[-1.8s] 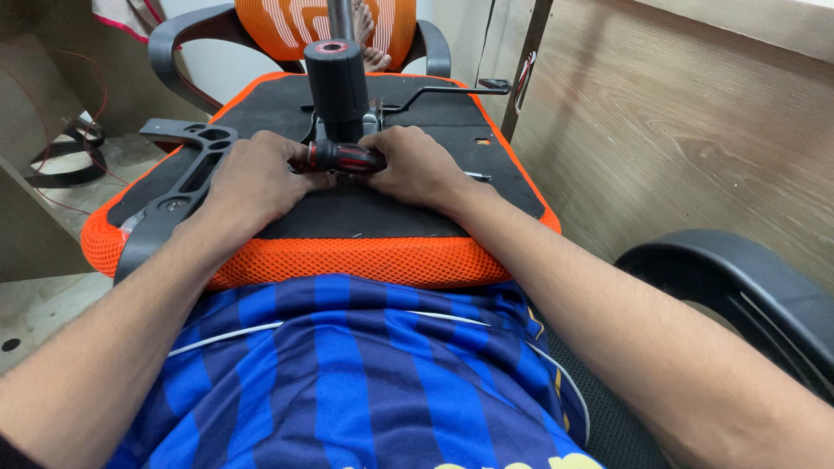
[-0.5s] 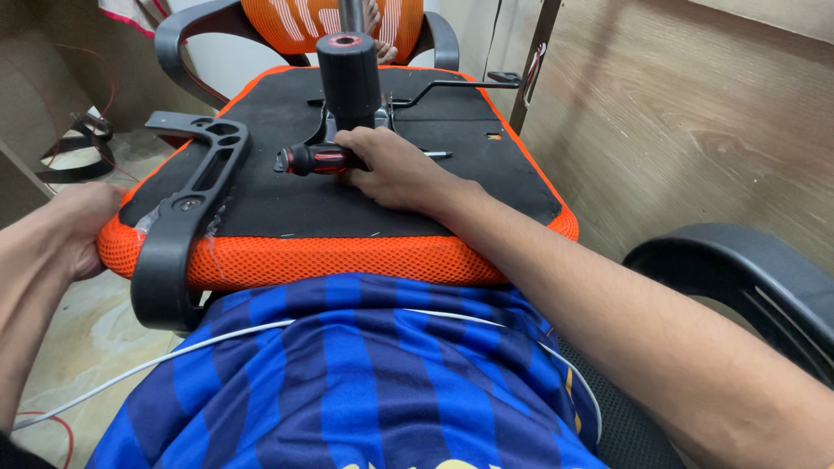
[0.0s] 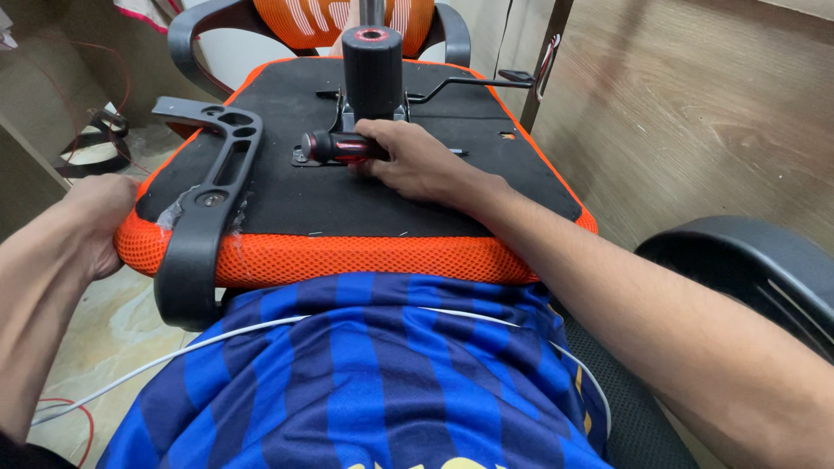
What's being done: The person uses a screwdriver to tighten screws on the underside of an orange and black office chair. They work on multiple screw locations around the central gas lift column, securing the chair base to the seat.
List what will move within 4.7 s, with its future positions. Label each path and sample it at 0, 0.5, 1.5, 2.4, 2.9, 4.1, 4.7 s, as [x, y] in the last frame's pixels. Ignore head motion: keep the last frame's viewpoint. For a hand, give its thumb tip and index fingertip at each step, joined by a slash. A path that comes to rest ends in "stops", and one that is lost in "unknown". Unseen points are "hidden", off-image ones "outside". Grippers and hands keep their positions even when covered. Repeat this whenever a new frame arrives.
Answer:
red and black screwdriver: [371, 147] [334, 127] [290, 45] [296, 43] [283, 44] stops
left hand: [142, 189]/[175, 190] [135, 150]/[148, 160] [264, 141]/[279, 142] [265, 143]/[277, 140] [268, 137]/[283, 135] [263, 131]/[285, 126] [265, 130]/[288, 131]
right hand: [353, 168]/[358, 154] [320, 143]/[318, 117] [264, 43]/[273, 21] [276, 56]/[282, 44] [258, 60]/[274, 36] [259, 50]/[274, 21] [260, 49]/[276, 29]

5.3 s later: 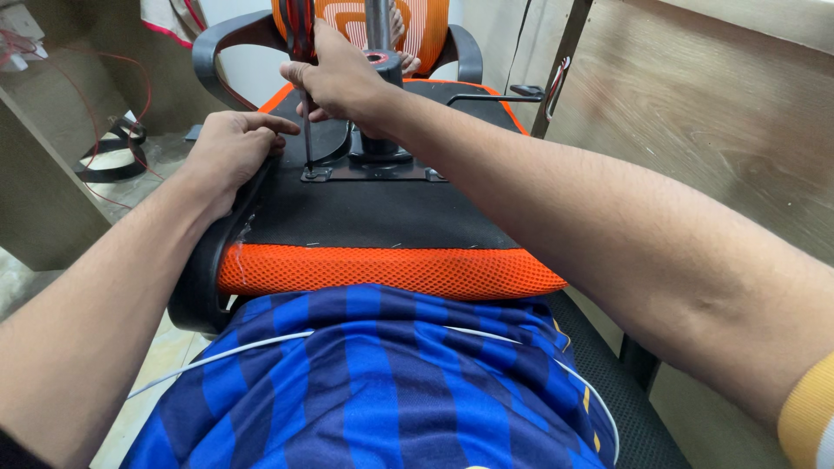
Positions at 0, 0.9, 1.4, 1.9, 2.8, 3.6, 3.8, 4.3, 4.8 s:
red and black screwdriver: [302, 57] [303, 62] [303, 67] [297, 65] [293, 63] [294, 65] [292, 65] [280, 65] [297, 66]
left hand: [272, 135]/[298, 130] [311, 145]/[301, 140] [313, 143]/[320, 138] [311, 143]/[310, 141] [310, 143]/[308, 142] [307, 149]/[296, 149] [312, 149]/[310, 146] [309, 148]/[304, 146] [316, 147]/[313, 143]
right hand: [286, 65]/[299, 53] [274, 33]/[304, 17] outside/[272, 32] [270, 38]/[298, 37] [295, 70]/[298, 49] [270, 79]/[284, 60] [285, 75]/[295, 55] [273, 75]/[285, 43] [283, 69]/[300, 33]

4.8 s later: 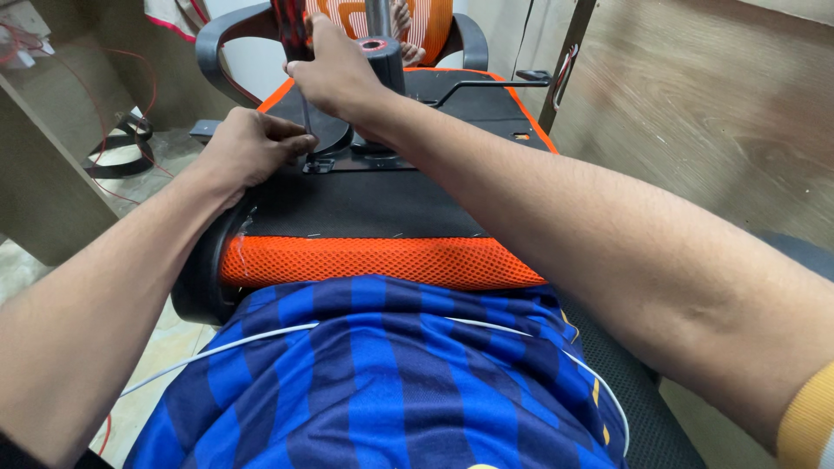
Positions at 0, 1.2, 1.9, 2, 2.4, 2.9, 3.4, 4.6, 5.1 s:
left hand: [317, 140]/[314, 136] [312, 150]/[295, 146] [310, 149]/[299, 142] [312, 150]/[299, 145] [314, 150]/[296, 146] [313, 148]/[301, 145] [316, 145]/[309, 142] [304, 139]/[302, 139] [301, 139]/[299, 136]
right hand: [282, 60]/[299, 23] [276, 67]/[288, 41] [272, 64]/[286, 46] [277, 65]/[290, 36] [273, 69]/[290, 37] [282, 61]/[295, 28] [290, 67]/[303, 33] [284, 60]/[296, 29] [293, 59]/[310, 29]

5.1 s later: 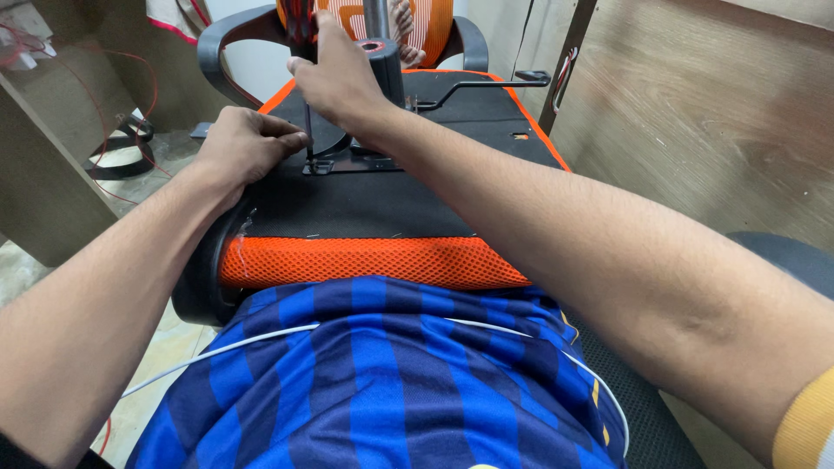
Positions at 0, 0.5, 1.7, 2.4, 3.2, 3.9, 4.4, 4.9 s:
red and black screwdriver: [301, 57] [296, 61] [297, 155] stops
left hand: [302, 141]/[300, 138] [301, 142]/[300, 138] [201, 177]/[217, 196] [186, 180]/[204, 200] [159, 173]/[173, 193] [157, 166]/[173, 192] [167, 164]/[176, 186] [159, 115]/[133, 115]
right hand: [294, 63]/[312, 32] [282, 77]/[298, 42] [331, 162]/[313, 145] [338, 165]/[314, 150] [337, 167]/[313, 144] [335, 167]/[308, 137] [337, 168]/[310, 142] [340, 172]/[311, 144]

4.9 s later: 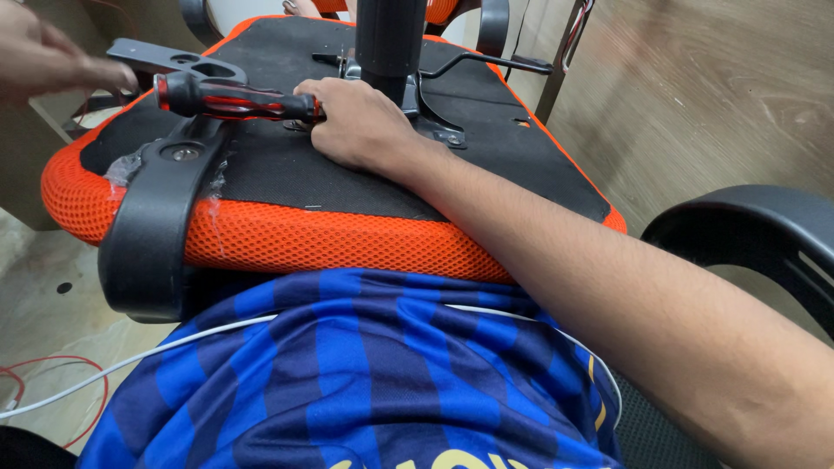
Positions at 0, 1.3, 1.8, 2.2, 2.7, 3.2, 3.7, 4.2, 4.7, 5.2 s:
red and black screwdriver: [276, 104] hidden [295, 31] [296, 19] [292, 4] outside outside outside [257, 1] [279, 3]
left hand: [126, 63]/[99, 64] [251, 77]/[261, 60] [259, 63]/[255, 89] [276, 67]/[281, 80] [298, 92]/[307, 84] [303, 98]/[290, 93] [306, 99]/[285, 97] [307, 97]/[291, 94] [308, 101]/[288, 95] [300, 96]/[298, 94]
right hand: [330, 130]/[297, 98] [286, 2]/[295, 27] [287, 26]/[287, 32] outside/[283, 10] outside/[292, 3] [274, 10]/outside outside [251, 4]/outside [232, 16]/outside [257, 4]/outside

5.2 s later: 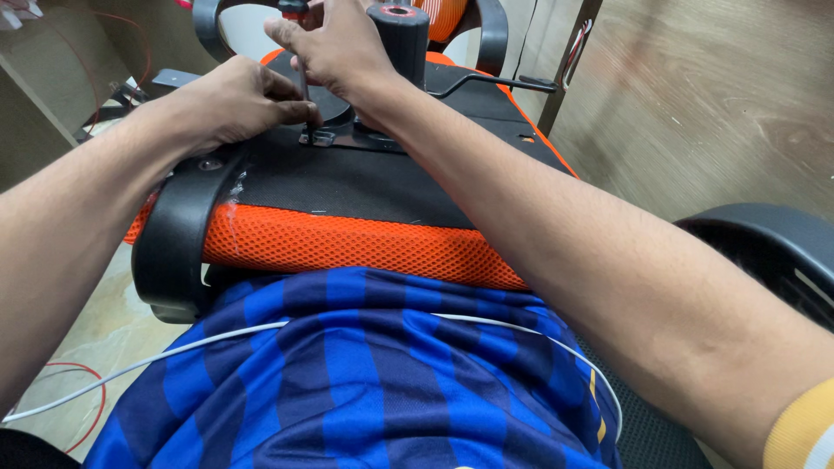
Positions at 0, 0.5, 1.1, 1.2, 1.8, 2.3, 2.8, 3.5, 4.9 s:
red and black screwdriver: [296, 26] [287, 25] [292, 24] [284, 23] [290, 21] [300, 22] [306, 20] [279, 16] [308, 22]
right hand: [276, 27]/[293, 23] [257, 31]/[279, 13] [268, 26]/[293, 21] [268, 31]/[289, 16] [283, 28]/[286, 20] [300, 31]/[309, 9] [294, 27]/[306, 7] [284, 33]/outside [286, 47]/[292, 48]

